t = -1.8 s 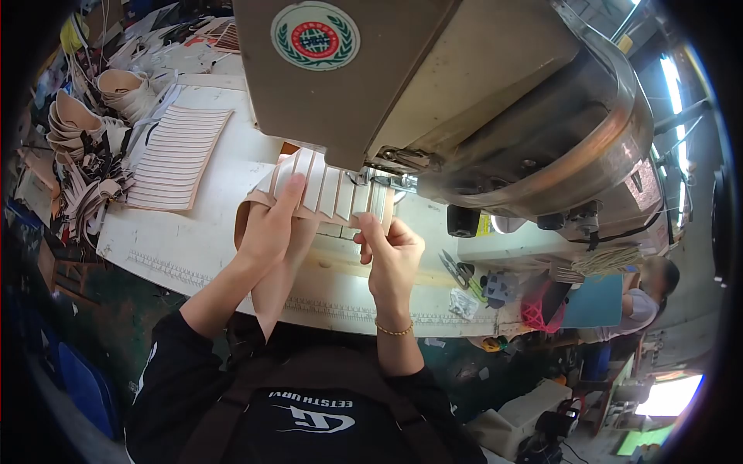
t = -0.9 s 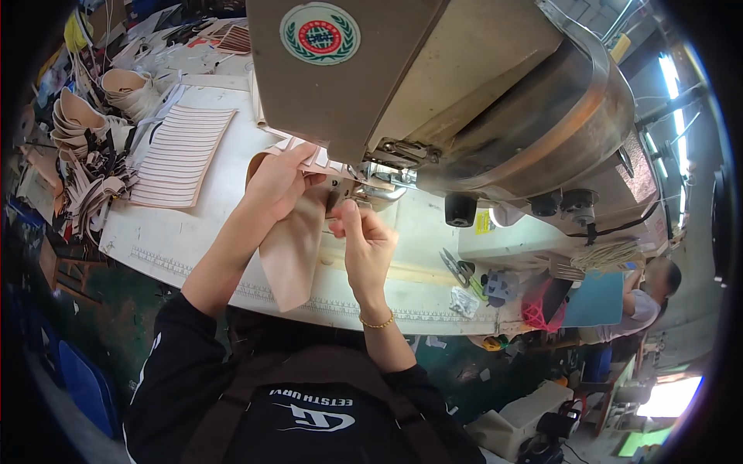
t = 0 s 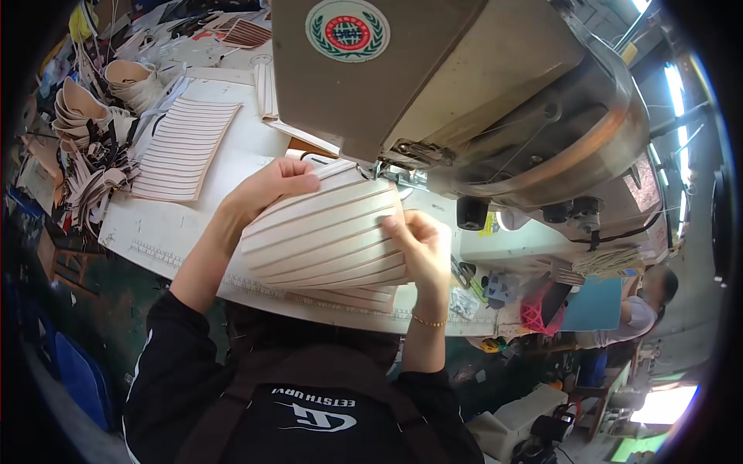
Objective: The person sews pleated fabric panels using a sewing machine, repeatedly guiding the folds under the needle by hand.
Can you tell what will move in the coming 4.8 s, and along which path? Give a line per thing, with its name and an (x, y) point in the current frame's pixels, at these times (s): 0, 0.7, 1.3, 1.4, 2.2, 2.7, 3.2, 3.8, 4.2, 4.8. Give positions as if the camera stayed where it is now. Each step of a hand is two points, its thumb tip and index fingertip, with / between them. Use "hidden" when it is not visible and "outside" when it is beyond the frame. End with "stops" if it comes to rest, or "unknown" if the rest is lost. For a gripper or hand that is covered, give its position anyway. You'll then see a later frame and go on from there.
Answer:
pleated cream and tan fabric panel: (327, 238) (381, 233) (395, 207) (399, 203) (316, 197) (318, 249) (323, 256) (325, 244) (327, 220) (316, 181)
left hand: (319, 193)/(317, 196) (353, 233)/(346, 236) (359, 196)/(355, 202) (362, 185)/(357, 192) (322, 208)/(309, 187) (262, 286)/(292, 243) (293, 296)/(296, 256) (302, 278)/(305, 243) (308, 236)/(308, 211) (329, 168)/(329, 164)
right hand: (381, 229)/(386, 227) (405, 265)/(423, 256) (424, 224)/(440, 215) (424, 219)/(438, 212) (383, 217)/(374, 221) (390, 220)/(382, 227) (396, 218)/(389, 228) (394, 227)/(391, 231) (388, 262)/(383, 269) (405, 211)/(400, 218)

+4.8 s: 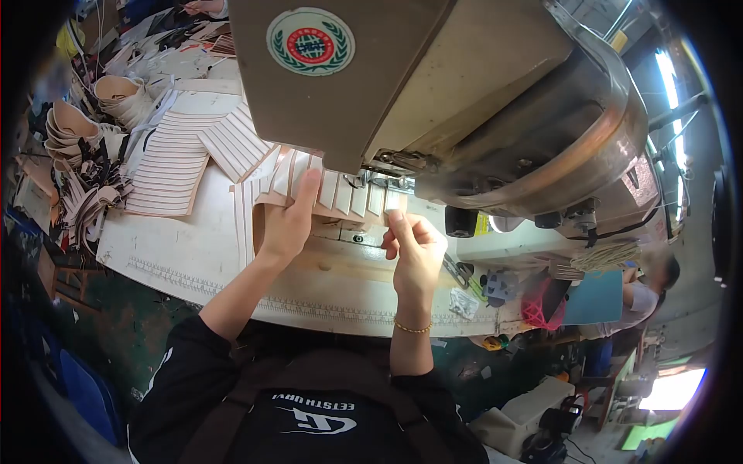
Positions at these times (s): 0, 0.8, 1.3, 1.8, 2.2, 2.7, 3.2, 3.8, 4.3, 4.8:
pleated cream and tan fabric panel: (304, 191) (278, 183) (302, 242) (308, 246) (358, 247) (369, 233) (374, 209) (322, 185) (313, 266) (329, 263)
left hand: (316, 179)/(317, 174) (313, 152)/(327, 175) (304, 364)/(319, 347) (296, 182)/(306, 184) (331, 273)/(330, 266) (339, 218)/(336, 221) (341, 164)/(339, 158) (307, 159)/(306, 161) (256, 308)/(278, 264) (296, 314)/(296, 284)
right hand: (395, 217)/(391, 224) (411, 212)/(396, 222) (362, 233)/(353, 238) (369, 223)/(364, 228) (357, 302)/(392, 276) (397, 264)/(413, 256) (414, 225)/(424, 218) (399, 210)/(397, 213) (394, 241)/(387, 251) (404, 235)/(401, 243)

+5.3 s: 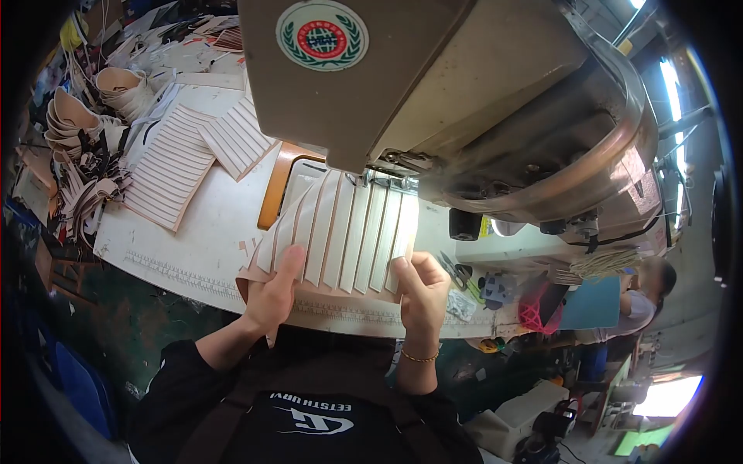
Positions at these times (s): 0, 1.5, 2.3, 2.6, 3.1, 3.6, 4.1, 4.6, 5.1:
pleated cream and tan fabric panel: (334, 238) (300, 190) (315, 242) (335, 241) (353, 238) (363, 219) (372, 196) (316, 179) (337, 263)
left hand: (300, 253)/(304, 223) (291, 158)/(309, 173) (302, 179)/(308, 183) (294, 244)/(299, 229) (322, 259)/(319, 246) (330, 203)/(334, 186) (331, 145)/(333, 131) (300, 164)/(303, 166) (282, 299)/(288, 264)
right hand: (399, 265)/(397, 261) (418, 204)/(408, 193) (372, 227)/(367, 229) (406, 226)/(419, 217) (379, 283)/(405, 273) (408, 245)/(422, 241) (414, 214)/(424, 212) (398, 216)/(398, 215) (409, 239)/(398, 240)

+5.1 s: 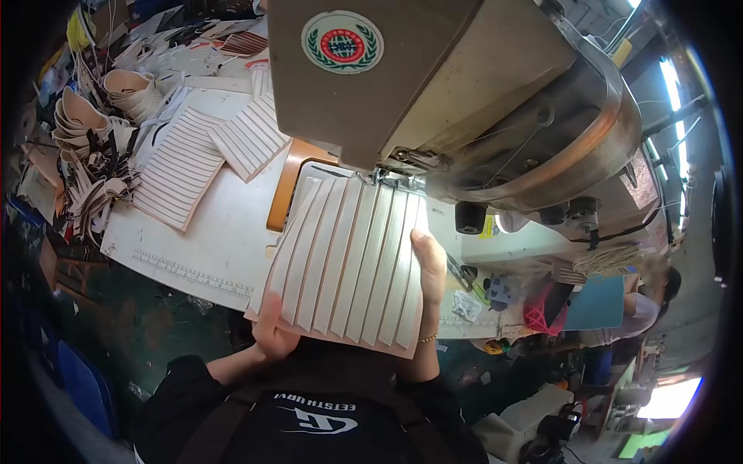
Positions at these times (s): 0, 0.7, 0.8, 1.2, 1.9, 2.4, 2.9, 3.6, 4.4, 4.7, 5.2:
pleated cream and tan fabric panel: (346, 261) (345, 232) (345, 228) (333, 206) (295, 174) (274, 251) (314, 249) (341, 238) (363, 215) (368, 200) (380, 196)
left hand: (292, 295)/(298, 261) (305, 246)/(313, 220) (307, 234)/(315, 209) (313, 189)/(322, 181) (326, 154)/(335, 164) (242, 228)/(276, 225) (218, 216)/(266, 209) (281, 294)/(286, 281) (312, 229)/(318, 216) (322, 193)/(325, 184) (328, 134)/(332, 138)
right hand: (415, 237)/(406, 239) (412, 270)/(412, 261) (416, 260)/(415, 251) (426, 222)/(424, 216) (438, 203)/(429, 200) (342, 215)/(337, 228) (377, 234)/(370, 242) (365, 290)/(402, 259) (420, 246)/(433, 241) (427, 226)/(438, 222) (420, 203)/(424, 211)

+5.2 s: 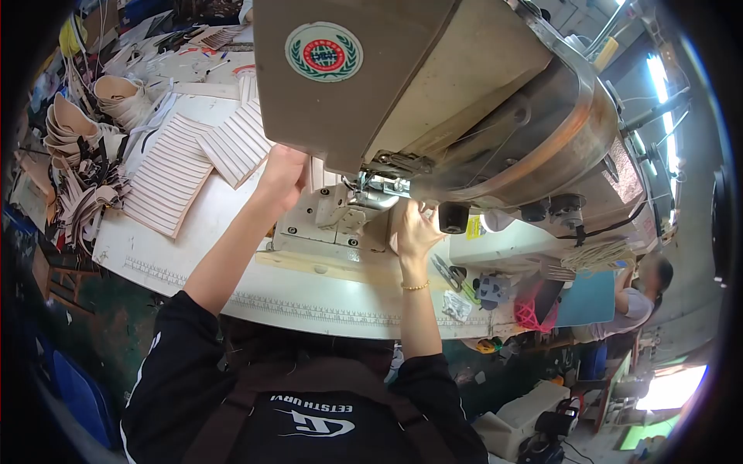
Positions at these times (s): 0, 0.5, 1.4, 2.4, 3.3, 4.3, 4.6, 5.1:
pleated cream and tan fabric panel: (366, 200) (299, 212) (340, 254) (325, 200) (285, 184) (314, 238) (326, 246) (335, 231)
left hand: (314, 139)/(318, 143) (288, 235)/(290, 221) (294, 292)/(294, 256) (311, 183)/(312, 191) (285, 220)/(292, 211) (241, 192)/(266, 190) (294, 315)/(277, 267) (307, 274)/(298, 224)
right hand: (406, 205)/(410, 213) (360, 238)/(354, 231) (412, 248)/(406, 234) (439, 206)/(434, 196) (407, 215)/(391, 213) (377, 228)/(377, 227) (350, 299)/(373, 277) (401, 268)/(412, 260)

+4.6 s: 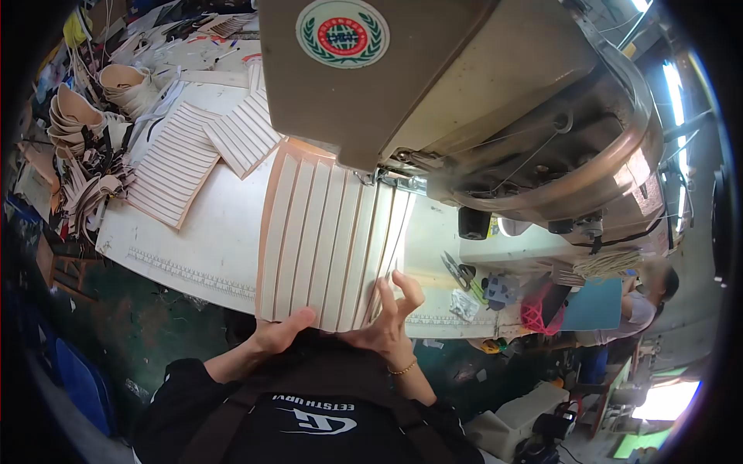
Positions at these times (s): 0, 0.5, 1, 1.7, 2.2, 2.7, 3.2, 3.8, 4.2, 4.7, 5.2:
pleated cream and tan fabric panel: (334, 241) (344, 225) (353, 202) (333, 168) (405, 230) (405, 230) (405, 230) (405, 230) (315, 190) (355, 264) (349, 249)
left hand: (300, 313)/(284, 263) (315, 272)/(307, 220) (327, 210)/(323, 170) (293, 160)/(294, 147) unknown
right hand: (359, 299)/(384, 277) (412, 268)/(424, 260) (426, 231)/(438, 224) (428, 217)/(430, 217) unknown

